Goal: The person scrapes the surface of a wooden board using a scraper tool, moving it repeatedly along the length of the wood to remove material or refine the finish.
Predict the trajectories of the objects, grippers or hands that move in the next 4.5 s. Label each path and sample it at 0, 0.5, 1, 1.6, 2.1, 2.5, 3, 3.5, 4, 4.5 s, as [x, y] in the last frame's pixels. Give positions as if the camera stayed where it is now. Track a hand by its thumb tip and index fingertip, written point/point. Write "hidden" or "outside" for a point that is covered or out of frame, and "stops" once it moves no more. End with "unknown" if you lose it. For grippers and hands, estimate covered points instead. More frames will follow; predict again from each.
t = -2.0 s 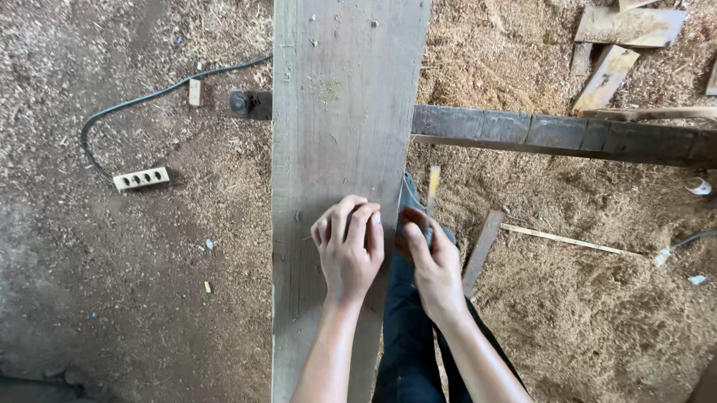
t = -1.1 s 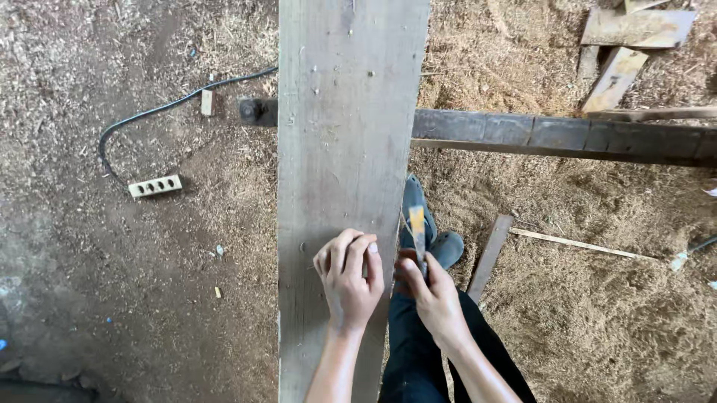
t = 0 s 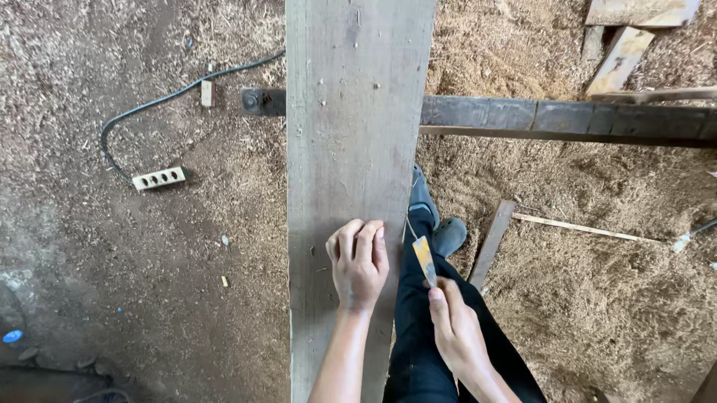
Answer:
yellow-stained metal scraper chisel: [431, 279] [413, 263] [415, 268] [420, 260] [408, 250] [416, 263] [412, 250] [429, 260] [425, 220] [420, 255]
right hand: [431, 288]/[431, 281] [413, 273]/[413, 278] [412, 276]/[410, 284] [417, 264]/[419, 275] [412, 264]/[416, 273] [414, 272]/[414, 283] [411, 265]/[415, 275] [424, 277]/[424, 283] [426, 234]/[429, 248] [421, 264]/[423, 277]

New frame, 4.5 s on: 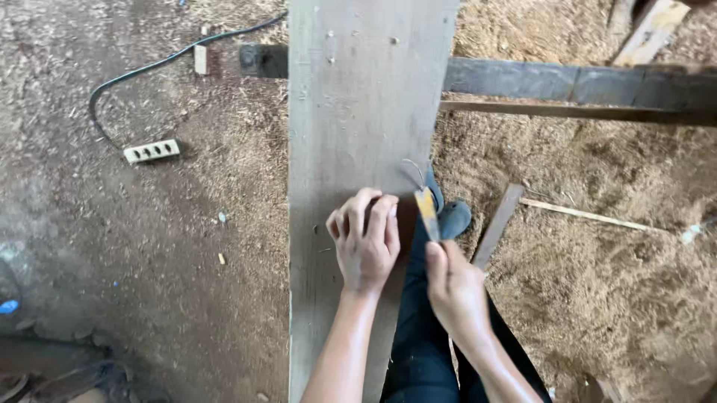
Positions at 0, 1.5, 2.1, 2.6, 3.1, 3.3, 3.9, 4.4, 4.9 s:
yellow-stained metal scraper chisel: [432, 233] [440, 239] [441, 198] [433, 179] [444, 155] [443, 139] [437, 149] [441, 154] [437, 190]
long wide wooden board: [356, 184] [357, 181] [358, 182] [352, 171] [358, 176] [358, 175] [358, 174] [354, 178] [354, 201]
left hand: [393, 199]/[392, 192] [391, 198]/[393, 189] [391, 202]/[392, 194] [391, 197]/[392, 189] [391, 200]/[392, 191] [391, 203]/[394, 190] [390, 202]/[392, 191] [387, 209]/[388, 198] [390, 229]/[386, 217]
right hand: [434, 243]/[434, 257] [435, 236]/[435, 247] [439, 214]/[438, 230] [435, 194]/[436, 214] [442, 176]/[442, 196] [442, 166]/[440, 189] [439, 161]/[439, 187] [406, 178]/[417, 181] [406, 206]/[410, 198]

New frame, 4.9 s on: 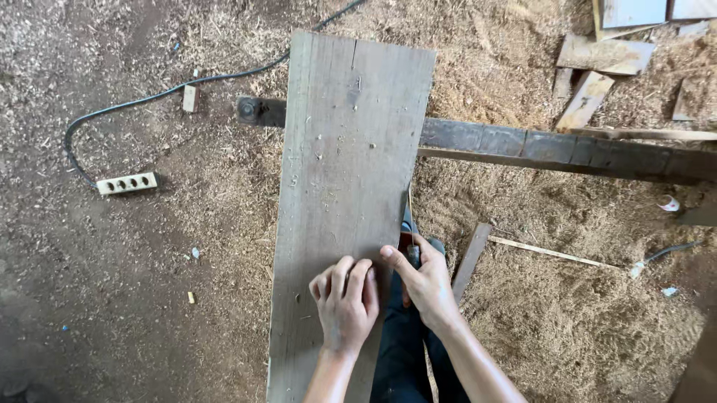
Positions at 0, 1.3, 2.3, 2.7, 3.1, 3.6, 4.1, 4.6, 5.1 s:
yellow-stained metal scraper chisel: [412, 235] [413, 236] [411, 243] [403, 240] [408, 260] [409, 235] [412, 241] [412, 222] [411, 222]
left hand: [370, 271]/[367, 260] [370, 279]/[369, 264] [376, 244]/[379, 231] stops
right hand: [385, 250]/[389, 242] [385, 252]/[389, 252] [407, 255]/[406, 263] [408, 251]/[407, 261] [405, 271]/[405, 284] [408, 256]/[406, 266] [409, 248]/[410, 262] [409, 234]/[410, 253] [411, 238]/[411, 253]

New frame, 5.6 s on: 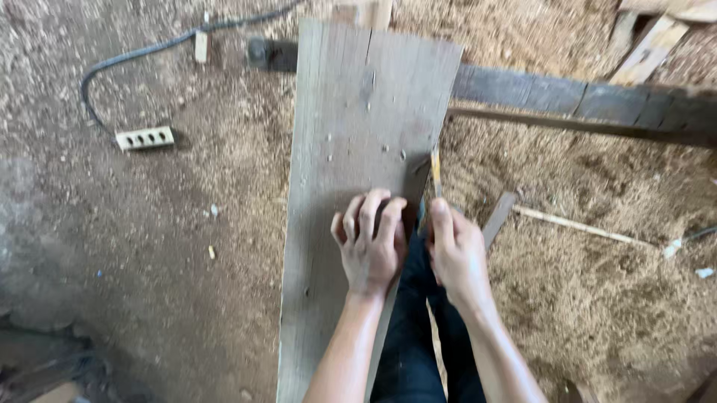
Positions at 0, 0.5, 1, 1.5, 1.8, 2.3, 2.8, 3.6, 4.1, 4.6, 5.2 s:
yellow-stained metal scraper chisel: [437, 193] [436, 216] [426, 210] [443, 214] [440, 226] [444, 231] [443, 224] [442, 238] [472, 219] [447, 194] [456, 211]
long wide wooden board: [351, 214] [351, 218] [343, 205] [345, 204] [362, 206] [368, 208] [368, 208] [368, 208] [367, 203] stops
left hand: [396, 214]/[401, 201] [397, 214]/[402, 203] [405, 181]/[402, 169] [402, 179]/[402, 165] [427, 180]/[417, 162] [457, 174]/[456, 159] [472, 164]/[484, 133] [456, 219]/[464, 174] [442, 185]/[441, 166] [435, 174]/[434, 165] [426, 170]/[431, 158]
right hand: [442, 203]/[430, 231] [436, 221]/[431, 232] [431, 224]/[425, 253] [415, 229]/[410, 216] [416, 227]/[415, 217] [421, 230]/[421, 213] [416, 227]/[417, 219] [431, 235]/[429, 220] [471, 232]/[453, 234] [450, 209]/[446, 215] [460, 219]/[457, 224]

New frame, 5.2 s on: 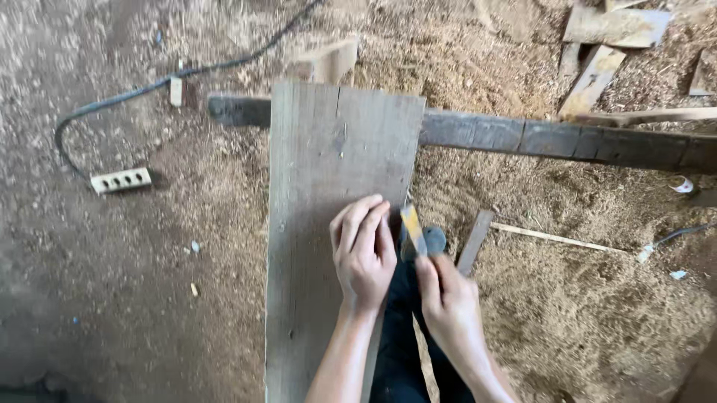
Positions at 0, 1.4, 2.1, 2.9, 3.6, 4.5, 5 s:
yellow-stained metal scraper chisel: [420, 246] [418, 235] [419, 235] [433, 226] [423, 222] [439, 227] [449, 230]
long wide wooden board: [333, 242] [334, 242] [335, 244] [334, 250] [334, 240] [349, 236] [348, 244]
left hand: [383, 213]/[386, 201] [384, 215]/[385, 205] [386, 217]/[387, 208] [386, 219]/[387, 209] [409, 192]/[406, 163] [493, 185]/[501, 169] [404, 172]/[409, 157]
right hand: [423, 255]/[422, 259] [420, 244]/[420, 250] [418, 245]/[419, 256] [439, 230]/[420, 253] [403, 231]/[392, 228] [414, 249]/[412, 239] [450, 230]/[432, 247]

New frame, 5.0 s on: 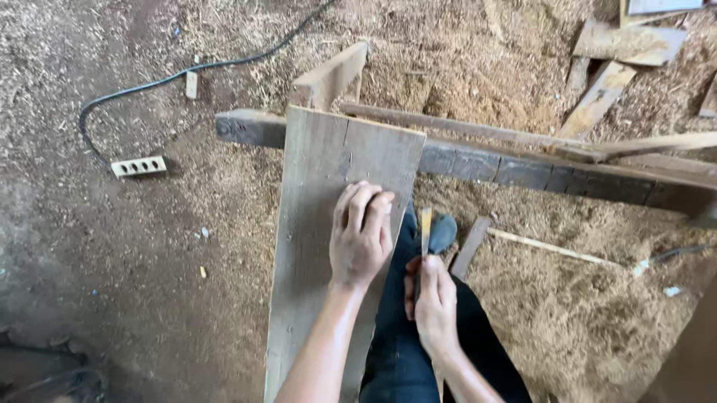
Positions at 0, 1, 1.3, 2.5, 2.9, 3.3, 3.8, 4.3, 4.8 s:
yellow-stained metal scraper chisel: [425, 250] [400, 245] [402, 241] [410, 210] [418, 210] [416, 208] [415, 206] [399, 285] [401, 274]
left hand: [384, 198]/[389, 185] [379, 204]/[385, 193] [379, 208]/[384, 196] [375, 205]/[379, 195] [390, 206]/[392, 191] [387, 200]/[388, 187] [380, 207]/[385, 192] [374, 217]/[378, 205] [354, 317]/[342, 296]
right hand: [425, 250]/[409, 263] [403, 258]/[404, 268] [403, 259]/[403, 272] [412, 223]/[413, 235] [417, 220]/[418, 228] [411, 207]/[412, 215] [411, 216]/[405, 224] [372, 289]/[379, 279] [370, 288]/[380, 293]

